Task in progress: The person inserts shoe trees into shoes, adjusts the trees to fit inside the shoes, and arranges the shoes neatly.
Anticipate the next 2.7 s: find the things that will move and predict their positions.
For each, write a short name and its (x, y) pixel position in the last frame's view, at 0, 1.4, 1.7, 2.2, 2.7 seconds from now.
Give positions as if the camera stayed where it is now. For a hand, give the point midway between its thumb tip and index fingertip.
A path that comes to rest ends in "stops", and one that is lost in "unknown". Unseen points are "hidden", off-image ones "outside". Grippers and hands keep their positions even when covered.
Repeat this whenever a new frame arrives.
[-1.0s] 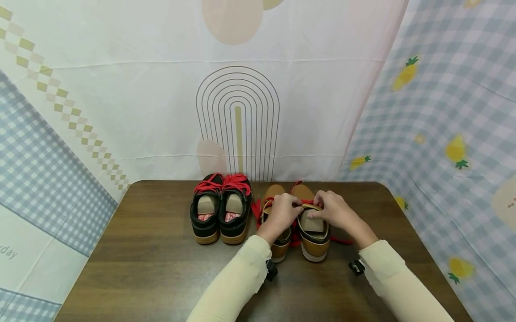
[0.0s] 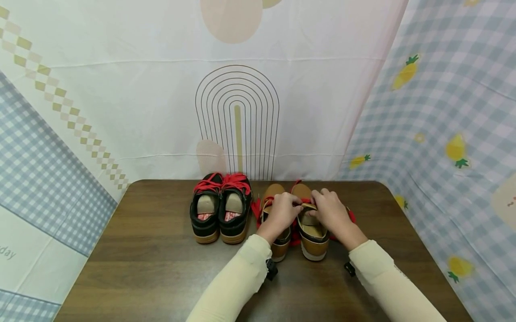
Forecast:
tan shoe with red laces: (277, 228) (276, 223) (276, 223) (277, 222) (274, 217)
tan shoe with red laces: (310, 224) (310, 223) (311, 223) (305, 222) (301, 218)
left hand: (305, 205) (274, 201) (269, 211) (269, 215) (265, 210)
right hand: (313, 210) (323, 213) (325, 218) (318, 219) (314, 216)

